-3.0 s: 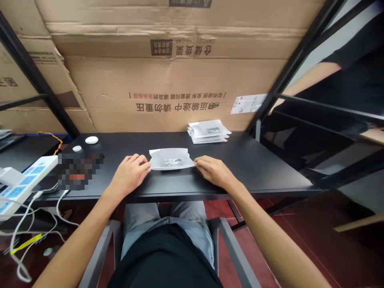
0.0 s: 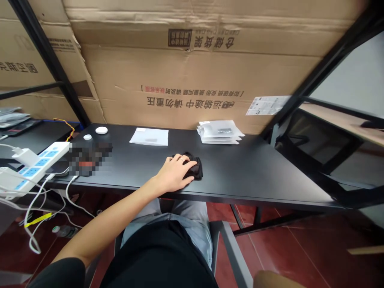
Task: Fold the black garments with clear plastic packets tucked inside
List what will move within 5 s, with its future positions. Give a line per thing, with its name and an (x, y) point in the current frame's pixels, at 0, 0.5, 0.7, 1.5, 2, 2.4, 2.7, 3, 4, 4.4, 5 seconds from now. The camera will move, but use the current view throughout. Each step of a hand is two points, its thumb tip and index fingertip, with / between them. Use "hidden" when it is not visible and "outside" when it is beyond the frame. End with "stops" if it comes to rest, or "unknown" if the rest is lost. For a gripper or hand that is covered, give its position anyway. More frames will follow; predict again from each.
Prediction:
black garment: (190, 166) (189, 166) (190, 166) (174, 165) (173, 162) (174, 161) (172, 159) (173, 161) (171, 171) (173, 169) (163, 166)
left hand: (192, 175)/(195, 163) (192, 175)/(195, 163) (194, 172)/(195, 164) (150, 162)/(148, 155) (146, 150)/(147, 144) (145, 152)/(148, 149) (139, 147)/(142, 146) (144, 152)/(146, 152) (161, 142)/(163, 143) (154, 138)/(155, 133) (120, 139)/(118, 128)

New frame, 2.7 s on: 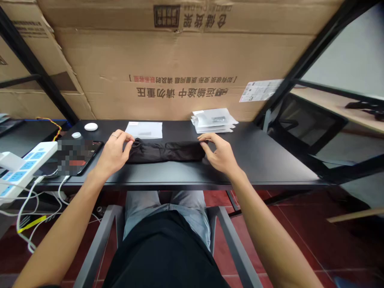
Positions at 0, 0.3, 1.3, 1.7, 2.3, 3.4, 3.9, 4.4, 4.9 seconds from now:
black garment: (166, 151) (167, 154) (166, 164) (169, 162) (158, 159) stops
frosted plastic packet: (214, 117) (214, 117) (214, 117) (214, 117) (214, 117) (214, 117) (214, 117) (210, 117) (195, 109)
left hand: (133, 142)/(136, 140) (138, 147)/(141, 146) (156, 136)/(158, 136) (149, 131)/(149, 127) (112, 134)/(109, 124) (74, 172)/(62, 158) (115, 161)/(111, 151) (168, 162)/(169, 150) (169, 150)/(168, 127)
right hand: (201, 142)/(198, 141) (204, 151)/(202, 151) (190, 145)/(190, 142) (186, 136)/(185, 125) (168, 159)/(166, 145) (168, 159)/(166, 146) (169, 156)/(166, 147) (218, 125)/(215, 118) (209, 118)/(206, 114)

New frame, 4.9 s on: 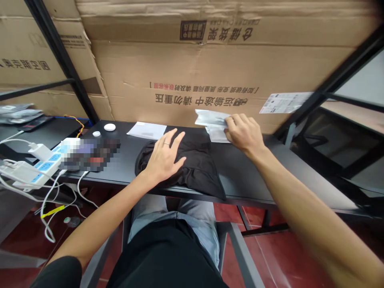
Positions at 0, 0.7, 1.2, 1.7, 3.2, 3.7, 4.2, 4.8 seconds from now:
frosted plastic packet: (212, 118) (196, 144) (208, 148) (198, 135) (204, 141) (204, 137) (161, 124) (159, 133)
black garment: hidden hidden hidden hidden hidden (185, 149) (192, 149) (201, 155)
left hand: (184, 157)/(184, 134) (185, 145)/(190, 137) (201, 139)/(205, 139) (164, 130)/(166, 128) (194, 136)/(195, 141) (185, 133)/(176, 135) (153, 121)/(149, 117) (196, 147)/(194, 141)
right hand: (226, 129)/(224, 124) (209, 146)/(204, 145) (209, 140)/(209, 144) (228, 130)/(232, 135) (191, 151)/(184, 148) (196, 143)/(189, 140) (203, 156)/(190, 151) (221, 165)/(207, 156)

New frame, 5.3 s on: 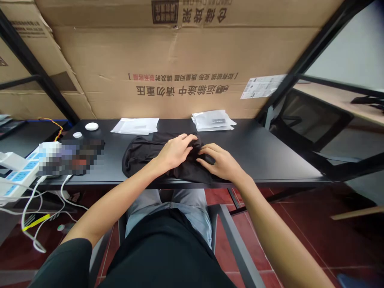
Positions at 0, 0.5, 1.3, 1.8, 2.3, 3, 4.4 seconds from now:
black garment: (194, 150) (177, 148) (160, 146) (161, 153) (172, 160) (168, 153) (169, 161)
left hand: (189, 146)/(196, 139) (168, 154)/(163, 143) (137, 143)/(138, 134) (135, 156)/(136, 155) (145, 181)/(157, 169) (155, 129)/(157, 123) (161, 164)/(160, 149)
right hand: (199, 159)/(198, 156) (197, 158)/(195, 157) (195, 147)/(193, 141) (208, 150)/(205, 147) (205, 180)/(202, 178) (196, 127)/(196, 123) (223, 121)/(221, 120)

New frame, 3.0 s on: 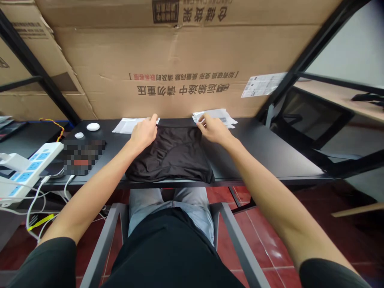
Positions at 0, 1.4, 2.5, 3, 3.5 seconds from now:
black garment: (171, 154) (173, 161) stops
frosted plastic packet: (217, 116) (209, 117) (179, 139) (169, 139) (180, 141)
left hand: (156, 129)/(158, 124) (163, 165)/(162, 149) (178, 147)/(180, 146) (193, 145)/(196, 146) (159, 149)/(160, 144)
right hand: (197, 127)/(197, 123) (223, 120)/(222, 120) (201, 150)/(195, 149) (201, 147)/(195, 149) (205, 148)/(203, 150)

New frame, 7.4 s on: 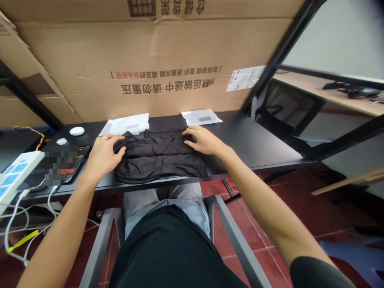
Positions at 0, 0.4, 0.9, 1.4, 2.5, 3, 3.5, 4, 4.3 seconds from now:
black garment: (156, 145) (157, 143) (165, 154) (167, 151) (168, 148) (171, 150) stops
frosted plastic packet: (201, 118) (201, 118) (201, 118) (201, 118) (201, 118) (201, 118) (201, 118) (198, 115) (179, 113)
left hand: (124, 147)/(124, 139) (121, 141)/(123, 139) (139, 178)/(146, 161) (141, 161)/(144, 150) (153, 160)/(154, 162) (154, 152)/(157, 148) (169, 149)/(161, 135) (168, 147)/(166, 137) (160, 135)/(158, 117)
right hand: (186, 140)/(183, 137) (194, 131)/(190, 131) (194, 163)/(189, 153) (190, 130)/(191, 124) (189, 167)/(192, 165) (195, 170)/(198, 168) (180, 145)/(181, 134) (211, 120)/(209, 116) (199, 120)/(195, 112)

